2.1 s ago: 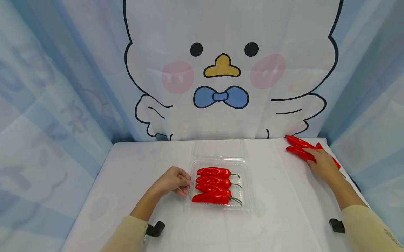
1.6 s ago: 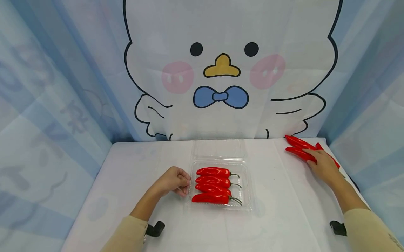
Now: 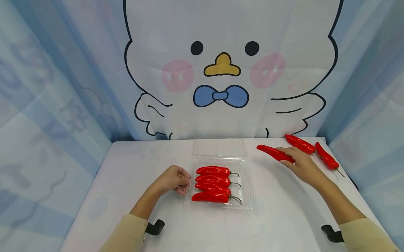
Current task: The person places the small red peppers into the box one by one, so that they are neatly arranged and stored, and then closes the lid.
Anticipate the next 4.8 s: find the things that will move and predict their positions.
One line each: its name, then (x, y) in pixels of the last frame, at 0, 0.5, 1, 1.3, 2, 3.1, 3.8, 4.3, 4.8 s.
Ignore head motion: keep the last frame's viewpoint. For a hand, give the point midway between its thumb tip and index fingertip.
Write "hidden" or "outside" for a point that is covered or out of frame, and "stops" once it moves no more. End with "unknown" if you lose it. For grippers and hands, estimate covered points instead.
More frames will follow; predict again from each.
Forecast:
red chili pepper: (275, 153) (260, 155) (246, 157) (239, 158) (226, 161) (216, 165) (214, 166) stops
right hand: (279, 156) (264, 157) (251, 160) (243, 160) (231, 163) (221, 166) stops

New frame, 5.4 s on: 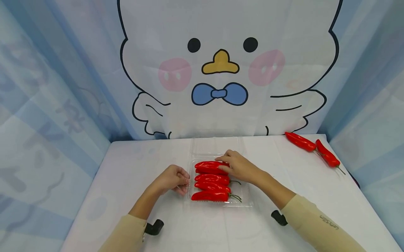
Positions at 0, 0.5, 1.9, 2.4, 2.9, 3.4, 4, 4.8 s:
right hand: (218, 165) (218, 167) (229, 161) (246, 156) (265, 150) (281, 142) (292, 134) (297, 141)

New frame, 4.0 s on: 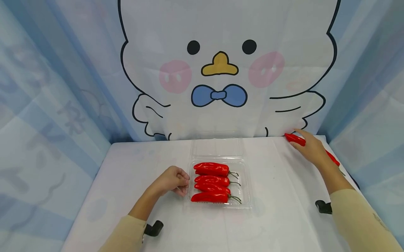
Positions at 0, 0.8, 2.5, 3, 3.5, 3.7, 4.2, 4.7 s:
red chili pepper: (298, 141) (297, 141) (296, 143) (297, 144) (296, 147) (295, 147) (292, 145) (286, 144)
right hand: (292, 135) (297, 142) (300, 146) (300, 147) (299, 148) (298, 148) (295, 148) (288, 146)

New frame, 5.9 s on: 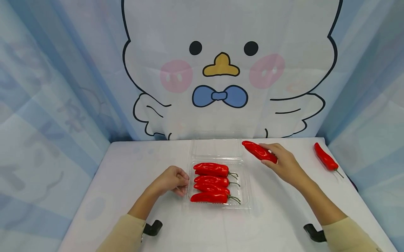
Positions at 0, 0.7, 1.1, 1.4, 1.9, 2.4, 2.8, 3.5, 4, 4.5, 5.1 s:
red chili pepper: (259, 152) (239, 159) (229, 162) (224, 164) (217, 168) (213, 169) (212, 171) (211, 176) stops
right hand: (261, 153) (242, 160) (232, 164) (226, 167) (221, 170) (218, 171) (216, 174) (215, 178) stops

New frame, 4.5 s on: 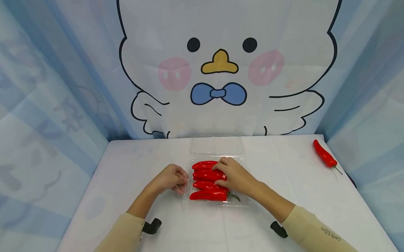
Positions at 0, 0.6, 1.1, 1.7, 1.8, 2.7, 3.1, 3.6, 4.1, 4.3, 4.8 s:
right hand: (215, 177) (216, 177) (216, 176) (219, 173) (220, 171) (251, 155) (268, 148) (289, 145) (319, 146) (328, 147) (328, 151)

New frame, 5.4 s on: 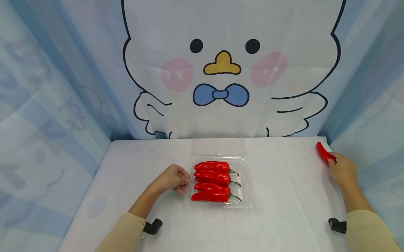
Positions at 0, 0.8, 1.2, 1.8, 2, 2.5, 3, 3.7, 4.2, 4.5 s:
red chili pepper: (326, 155) (324, 155) (324, 155) (322, 156) (322, 156) (322, 155) (324, 155) (321, 155) (316, 153) (310, 152)
right hand: (331, 157) (329, 158) (330, 156) (329, 157) (329, 159) (328, 159) (328, 159) (325, 158) (319, 156) (312, 155)

